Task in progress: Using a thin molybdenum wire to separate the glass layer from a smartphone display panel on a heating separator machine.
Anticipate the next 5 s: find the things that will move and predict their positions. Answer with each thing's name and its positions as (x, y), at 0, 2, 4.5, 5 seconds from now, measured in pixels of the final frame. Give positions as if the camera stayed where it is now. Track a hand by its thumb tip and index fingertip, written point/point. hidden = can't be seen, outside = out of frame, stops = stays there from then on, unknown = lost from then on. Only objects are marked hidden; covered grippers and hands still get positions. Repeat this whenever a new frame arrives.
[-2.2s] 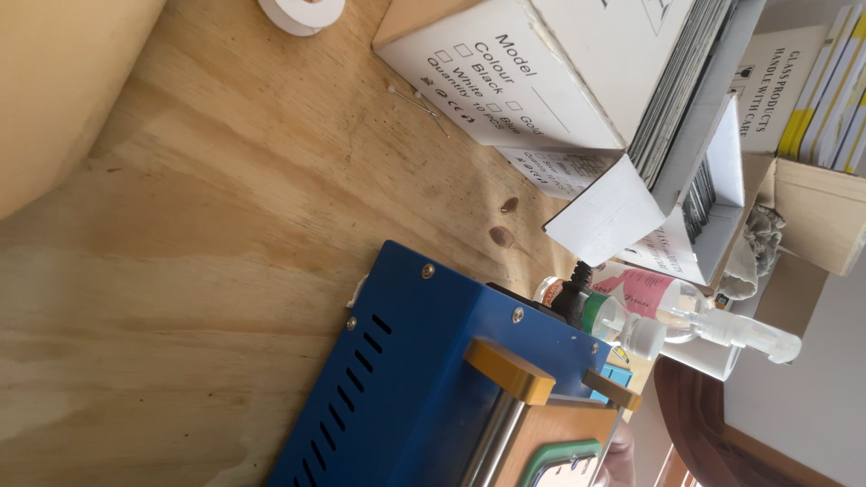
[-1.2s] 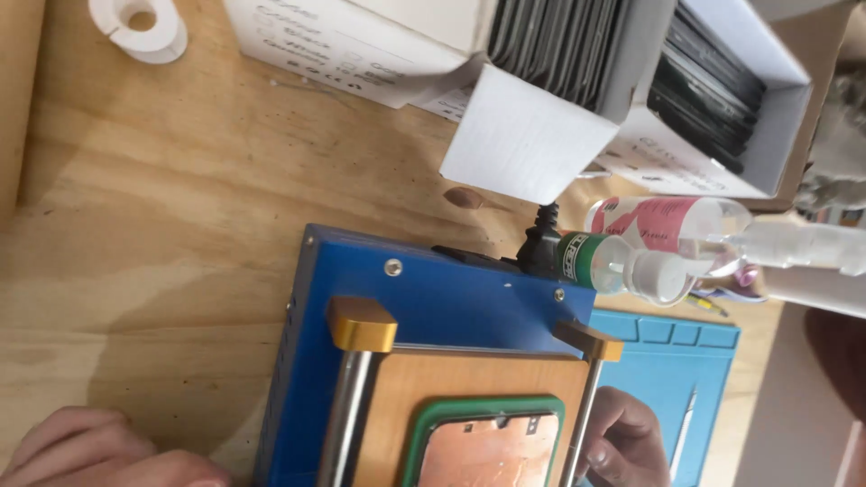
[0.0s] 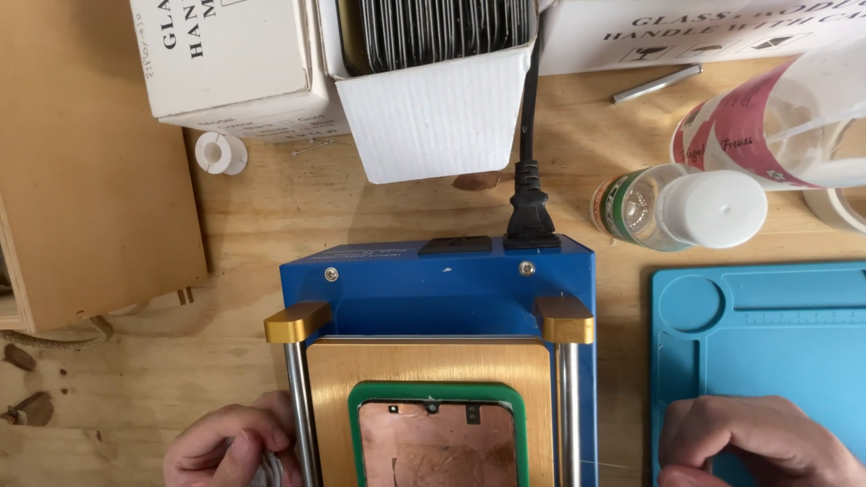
small grey wire spool: (264, 472) (311, 462) hidden hidden
left hand: (250, 435)/(282, 447) (344, 439)/(349, 484) (355, 432)/(359, 428) (398, 429)/(379, 448)
right hand: (653, 473)/outside (595, 432)/(618, 447) unknown

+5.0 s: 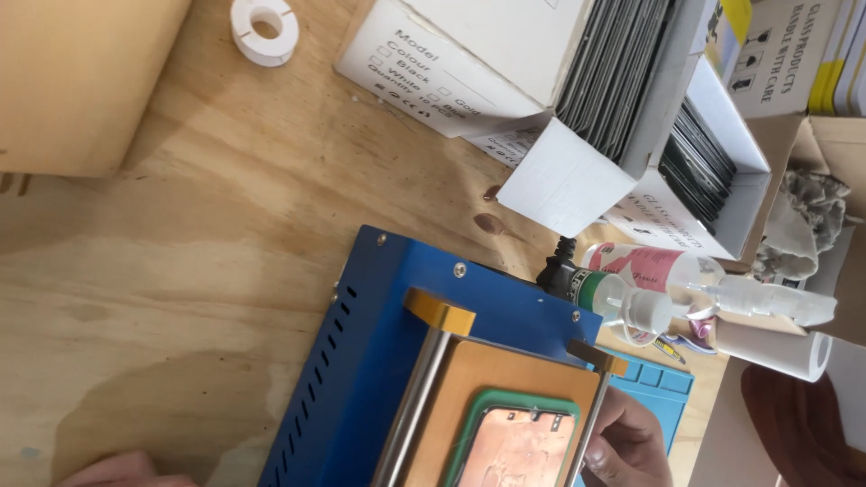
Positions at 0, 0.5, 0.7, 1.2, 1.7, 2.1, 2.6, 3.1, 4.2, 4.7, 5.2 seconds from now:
thin molybdenum wire: hidden hidden (368, 448) hidden hidden hidden hidden (559, 469) hidden hidden hidden
left hand: (135, 471)/outside (275, 426)/(282, 469) (295, 436)/(298, 471) outside (201, 480)/outside (224, 458)/outside (248, 459)/outside (282, 479)/(267, 484) outside (227, 484)/outside outside
right hand: (584, 435)/(578, 441) (577, 444)/(574, 451) (578, 441)/(575, 447) (587, 440)/(581, 450) (585, 441)/(578, 445) (582, 460)/(570, 467) (565, 469)/(558, 484) outside/(536, 476) (580, 461)/(566, 470) (569, 462)/(561, 477) (560, 453)/(553, 468)

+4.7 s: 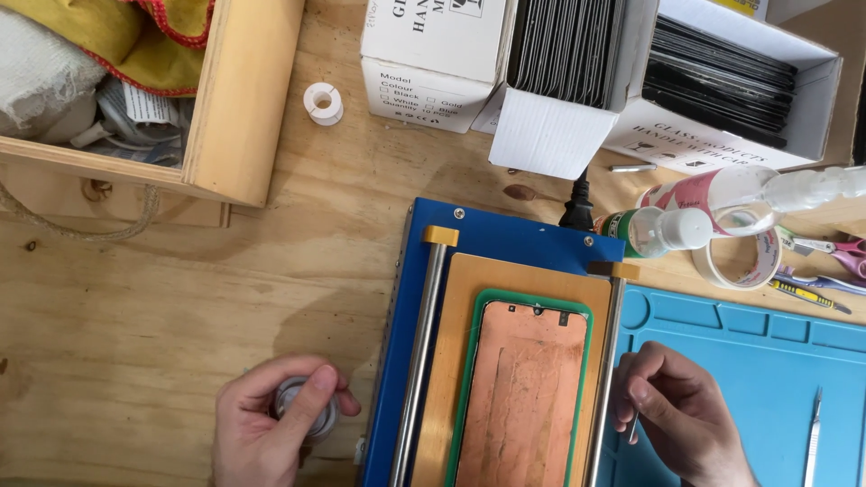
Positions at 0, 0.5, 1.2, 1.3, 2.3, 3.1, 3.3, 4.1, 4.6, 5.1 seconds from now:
small grey wire spool: (306, 407) (322, 386) (288, 440) (283, 442) (312, 391) (277, 464) (277, 444) (322, 399) (319, 449) outside
short metal rod (wire handle): (633, 425) (641, 429) (634, 402) (633, 401) (648, 453) (642, 416) (642, 415) (656, 450) (662, 427) (647, 406)
thin molybdenum wire: hidden hidden (612, 357) (611, 356) (617, 393) hidden hidden hidden hidden (606, 361)
left hand: (331, 371)/(343, 384) (354, 353)/(366, 372) (313, 395)/(329, 413) (308, 396)/(326, 413) (339, 351)/(344, 363) (297, 420)/(313, 438) (295, 406)/(308, 417) (351, 365)/(361, 384) (342, 404)/(355, 425) (314, 448)/(321, 483)
right hand: (636, 381)/(636, 401) (641, 385)/(642, 405) (639, 363)/(637, 376) (638, 364)/(636, 378) (645, 410)/(640, 433) (634, 380)/(633, 396) (637, 379)/(637, 397) (650, 408)/(650, 432) (655, 385)/(655, 406) (638, 368)/(639, 384)

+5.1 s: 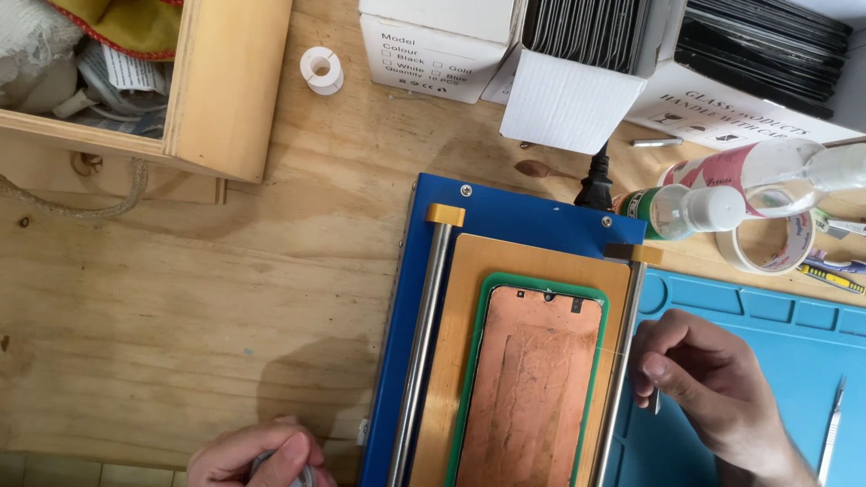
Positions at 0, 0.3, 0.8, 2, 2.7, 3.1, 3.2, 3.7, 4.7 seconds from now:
small grey wire spool: (287, 473) (285, 458) (312, 416) (282, 452) (316, 416) (303, 437) (297, 445) (269, 460) (312, 406)
short metal rod (wire handle): (656, 398) (656, 405) (665, 441) (651, 412) (664, 441) (664, 433) (662, 427) (651, 410) (667, 436)
left hand: (312, 432)/(319, 467) (304, 417)/(319, 443) (339, 373)/(352, 401) (302, 409)/(320, 429) (340, 370)/(357, 400) (328, 390)/(343, 412) (321, 399)/(334, 422) (296, 419)/(304, 452) (340, 360)/(351, 391)
right hand: (649, 358)/(649, 374) (650, 367)/(650, 384) (658, 396)/(659, 422) (643, 372)/(646, 393) (658, 399)/(659, 422) (659, 390)/(657, 412) (656, 386)/(654, 404) (643, 371)/(643, 391) (659, 395)/(658, 414)

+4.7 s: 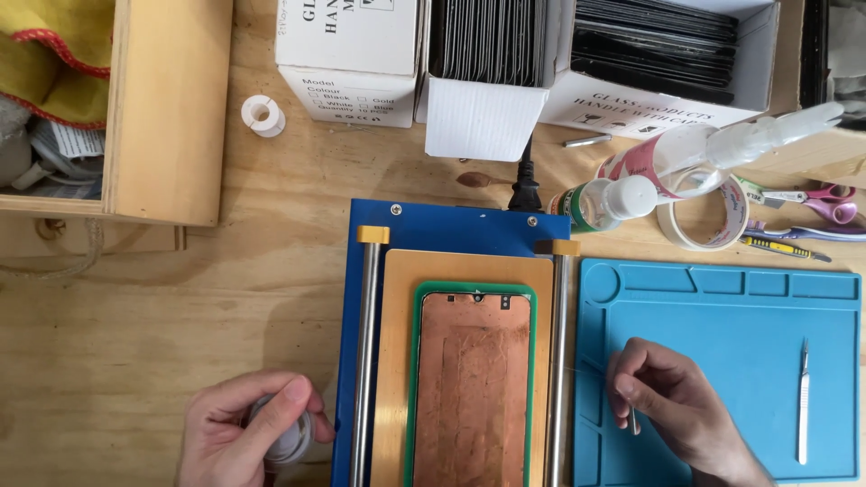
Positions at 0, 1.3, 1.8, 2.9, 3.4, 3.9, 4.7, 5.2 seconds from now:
small grey wire spool: (281, 430) (259, 451) (285, 428) (238, 469) (284, 427) (285, 448) (252, 460) (255, 458)
short metal rod (wire handle): (633, 418) (612, 415) (630, 426) (607, 411) (632, 440) (631, 418) (577, 385) (579, 392)
left hand: (304, 382)/(321, 412) (281, 405)/(297, 425) (310, 382)/(326, 412) (258, 420)/(274, 439) (313, 384)/(327, 413) (309, 398)/(331, 434) (262, 425)/(288, 437) (263, 417)/(285, 424)
right hand: (620, 379)/(624, 398) (599, 377)/(605, 395) (615, 384)/(619, 404) (593, 374)/(601, 394) (618, 397)/(625, 417) (619, 373)/(623, 394) (580, 363)/(580, 369) (584, 369)/(574, 361)

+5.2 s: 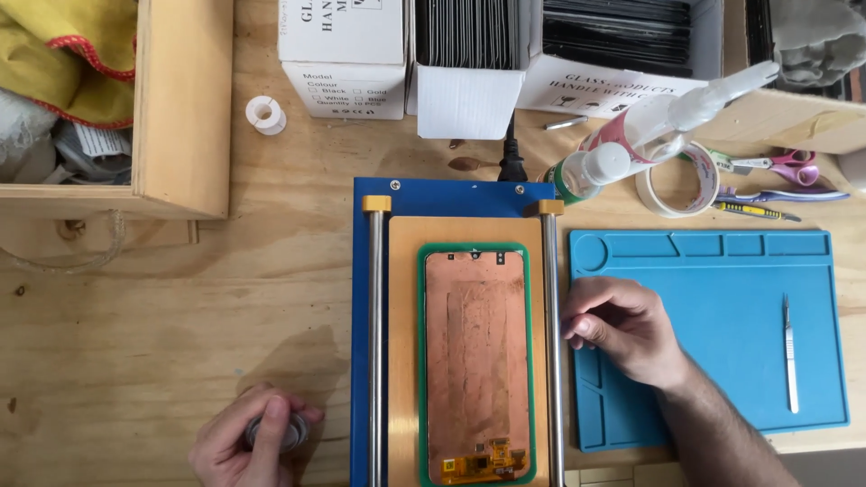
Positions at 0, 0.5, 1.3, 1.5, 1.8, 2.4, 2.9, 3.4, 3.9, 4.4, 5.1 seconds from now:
small grey wire spool: (276, 432) (279, 432) (277, 427) (281, 427) (276, 429) (297, 407) (296, 403) (248, 454) (268, 434) (298, 400) (249, 464)
short metal rod (wire handle): (575, 350) (577, 356) (583, 358) (579, 359) (583, 357) (617, 383) (598, 367) (578, 352) (592, 371) (609, 380) (585, 352)
thin molybdenum wire: hidden hidden hidden hidden hidden (556, 379) (549, 327) (550, 320) (551, 332) (555, 332) (547, 324)
left hand: (281, 393)/(302, 401) (286, 394)/(303, 402) (283, 390)/(300, 397) (285, 389)/(302, 396) (277, 396)/(295, 401) (314, 374)/(333, 387) (307, 360)/(325, 375) (249, 416)/(264, 420) (272, 394)/(293, 407) (315, 362)/(330, 382) (258, 429)/(279, 433)
right hand: (577, 327)/(568, 322) (583, 332)/(582, 326) (580, 340)/(573, 333) (581, 345)/(580, 338) (588, 332)/(587, 336) (616, 348)/(622, 361) (600, 341)/(606, 349) (577, 328)/(582, 333) (589, 340)/(596, 349) (606, 347)/(613, 358) (579, 325)/(585, 333)

